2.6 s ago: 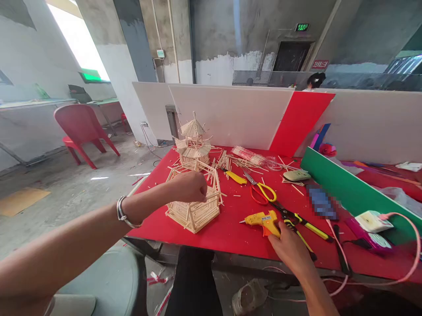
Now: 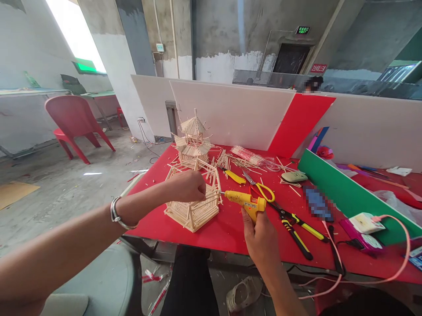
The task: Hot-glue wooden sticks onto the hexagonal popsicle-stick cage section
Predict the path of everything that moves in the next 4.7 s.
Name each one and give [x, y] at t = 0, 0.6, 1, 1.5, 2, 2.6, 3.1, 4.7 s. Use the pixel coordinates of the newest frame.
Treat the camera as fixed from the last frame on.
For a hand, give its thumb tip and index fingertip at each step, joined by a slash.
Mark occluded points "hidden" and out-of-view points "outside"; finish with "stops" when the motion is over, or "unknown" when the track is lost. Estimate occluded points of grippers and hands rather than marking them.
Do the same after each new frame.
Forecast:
yellow hot glue gun: [247, 202] [248, 202] [248, 203] [249, 204] [249, 204] [248, 204] [252, 218] [249, 224]
thin wooden stick: [209, 197] [210, 197] [210, 197] [211, 196] [211, 197] [210, 197] [210, 196] [236, 254]
left hand: [200, 198]/[195, 201] [202, 197]/[196, 201] [201, 196]/[196, 200] [201, 197]/[196, 201] [201, 197]/[195, 200] [203, 198]/[196, 201] [203, 194]/[199, 198] [249, 246]/[238, 242]
right hand: [244, 211]/[248, 209] [245, 212]/[248, 210] [246, 212]/[249, 210] [246, 214]/[248, 212] [246, 213]/[248, 213] [245, 214]/[248, 211] [248, 223]/[250, 225] unknown

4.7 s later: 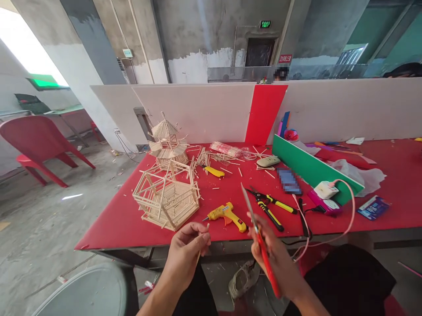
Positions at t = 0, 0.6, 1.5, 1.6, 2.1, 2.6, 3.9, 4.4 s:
thin wooden stick: [202, 242] [202, 242] [211, 238] [212, 238] [206, 253] [198, 257] [210, 271] [206, 257]
black and yellow snips: [267, 204] [267, 204] [282, 207] [276, 243] [232, 264] [226, 266] [236, 296] [270, 214]
left hand: [212, 233]/[206, 232] [210, 231]/[207, 229] [217, 236]/[211, 233] [220, 237]/[213, 234] [214, 253]/[210, 249] [207, 258]/[208, 256] [220, 279]/[222, 296] [212, 259]/[216, 253]

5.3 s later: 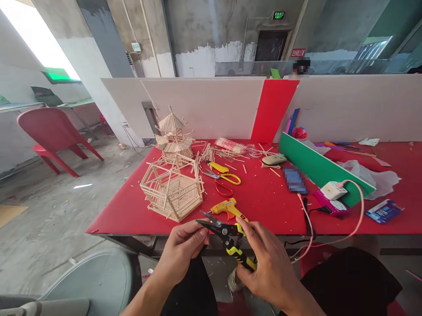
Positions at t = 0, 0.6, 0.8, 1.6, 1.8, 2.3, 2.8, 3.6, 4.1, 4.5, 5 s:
yellow hot glue gun: [228, 207] [228, 207] [228, 207] [227, 209] [230, 202] [213, 186] [203, 194] [192, 197] stops
thin wooden stick: [203, 229] [227, 254] [223, 254] [172, 174] [177, 174] [180, 184] [180, 185] [175, 186] stops
black and yellow snips: [232, 237] [251, 257] [276, 207] stops
left hand: [210, 231]/[212, 233] [234, 256]/[233, 268] [231, 250]/[227, 260] [179, 173]/[176, 180] [181, 174]/[180, 178] [184, 177]/[187, 178] [185, 178]/[187, 180] [180, 176]/[180, 178] stops
right hand: [246, 258]/[238, 218] [260, 266]/[256, 235] [270, 220]/[283, 206] [241, 218]/[239, 215] [235, 215]/[235, 214] [216, 197]/[220, 198] [207, 205]/[209, 206] [189, 208]/[198, 202] [194, 206]/[201, 205] [197, 207]/[202, 205] [198, 208]/[201, 205]

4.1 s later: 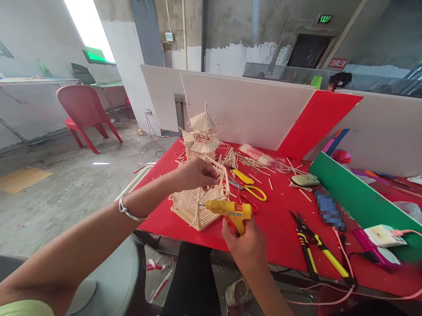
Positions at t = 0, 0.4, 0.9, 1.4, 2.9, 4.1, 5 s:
yellow hot glue gun: [231, 211] [231, 211] [231, 211] [231, 210] [260, 206] [262, 202] [266, 218]
thin wooden stick: [208, 193] [209, 193] [208, 193] [208, 193] [215, 197] [216, 199] [220, 199]
left hand: [216, 183]/[215, 185] [216, 185]/[216, 186] [217, 186]/[216, 186] [218, 187]/[216, 187] [219, 192]/[219, 195] [217, 196]/[215, 201] [217, 196]/[217, 203]
right hand: [227, 220]/[233, 220] [230, 222]/[233, 219] [231, 224]/[233, 220] [231, 224]/[233, 221] [253, 216]/[260, 217] [259, 213]/[262, 213] [261, 226]/[260, 228]

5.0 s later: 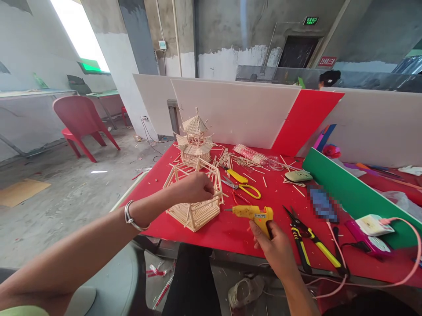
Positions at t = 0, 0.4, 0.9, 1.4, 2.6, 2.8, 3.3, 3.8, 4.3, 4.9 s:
yellow hot glue gun: [256, 215] [252, 224] stops
thin wooden stick: [211, 198] [210, 199] [195, 199] [200, 207] [205, 201] stops
left hand: [208, 197]/[208, 203] [206, 198]/[208, 202] [187, 188]/[180, 200] [193, 220]/[190, 232] [191, 221]/[182, 238] [191, 221]/[178, 239] stops
right hand: [251, 223]/[252, 225] [258, 222]/[264, 223] [202, 203]/[197, 202] [206, 201]/[195, 200] [203, 209]/[197, 197] [203, 206]/[196, 196] stops

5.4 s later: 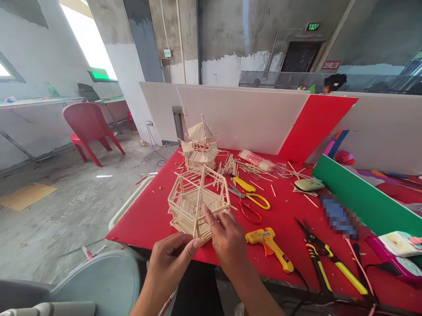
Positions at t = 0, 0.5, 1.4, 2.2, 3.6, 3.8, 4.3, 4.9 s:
left hand: [200, 238]/[188, 260] [197, 241]/[192, 255] [196, 242]/[188, 260] [194, 242]/[185, 261] [192, 242]/[181, 262] [187, 237]/[183, 260] [177, 240]/[181, 255] [200, 265]/[198, 282]
right hand: [214, 220]/[204, 206] [217, 231]/[222, 210] [214, 231]/[219, 209] [214, 231]/[219, 209] [217, 232]/[221, 210] [229, 228]/[232, 209] [246, 228]/[244, 220] [257, 258]/[253, 250]

